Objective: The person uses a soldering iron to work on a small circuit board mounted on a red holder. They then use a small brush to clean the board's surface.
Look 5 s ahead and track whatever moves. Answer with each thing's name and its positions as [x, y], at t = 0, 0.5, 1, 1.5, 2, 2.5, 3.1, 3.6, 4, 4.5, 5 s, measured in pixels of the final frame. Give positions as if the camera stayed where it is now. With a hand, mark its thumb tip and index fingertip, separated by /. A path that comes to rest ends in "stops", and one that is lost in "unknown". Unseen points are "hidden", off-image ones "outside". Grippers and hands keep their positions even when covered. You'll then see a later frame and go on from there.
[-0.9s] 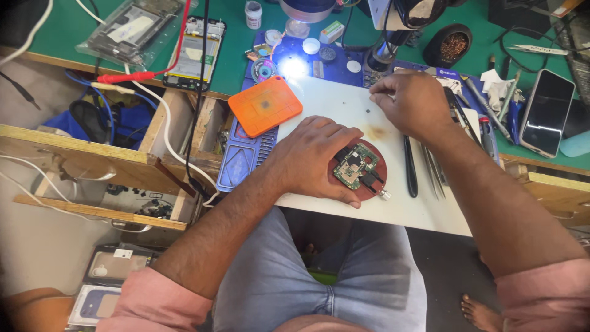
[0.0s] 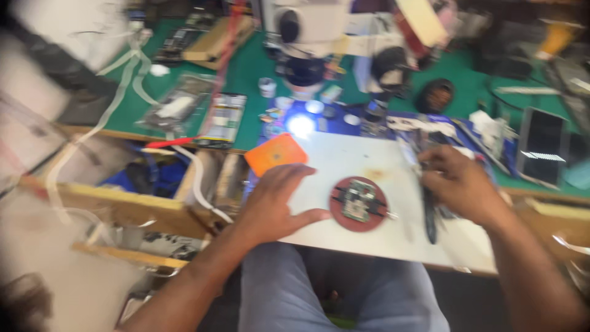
black brush with pink bristles: [430, 203] outside [517, 168] [375, 215] [354, 183] [343, 182] [332, 181] [346, 164] [342, 179] [341, 184] [336, 169]
light blue squeeze bottle with black nozzle: [578, 175] [578, 175] [572, 140] [310, 249] [277, 214] [290, 209] [290, 210] [288, 211] [281, 206] [62, 101] [172, 35]
left hand: [325, 218]/[312, 172] [330, 221]/[316, 156] [339, 217]/[326, 165] [332, 266]/[319, 216] [282, 225]/[281, 188] [286, 220]/[288, 184] [286, 220]/[289, 185] [287, 222]/[290, 185] [285, 213]/[281, 175] [77, 105]/[42, 82] [183, 42]/[172, 19]
right hand: [420, 178]/[418, 161] [555, 136]/[587, 122] [513, 157]/[543, 136] [388, 225]/[379, 194] [374, 184]/[360, 171] [365, 179]/[345, 174] [366, 180]/[344, 175] [378, 164]/[354, 154] [368, 177]/[349, 169] [369, 191]/[350, 180] [365, 185]/[345, 173]

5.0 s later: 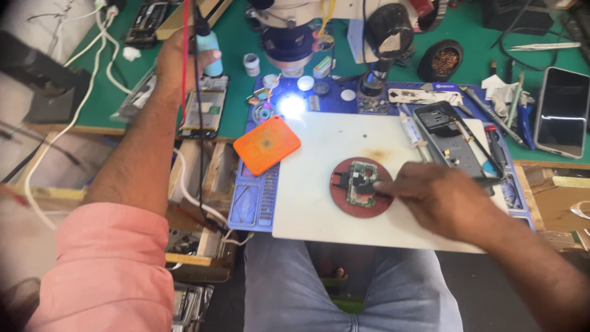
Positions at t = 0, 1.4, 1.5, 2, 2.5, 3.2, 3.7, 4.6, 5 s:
round red holder with circuit board: [361, 186] [363, 197] stops
black brush with pink bristles: [373, 188] [393, 204] [383, 201] [365, 205] [365, 204] [370, 210] [362, 204] [414, 176] [427, 189]
left hand: [218, 58]/[208, 36] [360, 238]/[366, 160] [360, 237]/[363, 160] [350, 218]/[363, 173] [350, 217]/[364, 174] [350, 217]/[362, 174] [351, 218]/[362, 174] [354, 229]/[359, 171] [356, 233]/[359, 166]
right hand: [401, 202]/[380, 189] [404, 211]/[399, 199] [390, 207]/[387, 196] [377, 206]/[376, 196] [377, 204]/[375, 196] [379, 206]/[377, 198] [375, 207]/[374, 200] [419, 185]/[415, 164] [414, 189]/[416, 171]

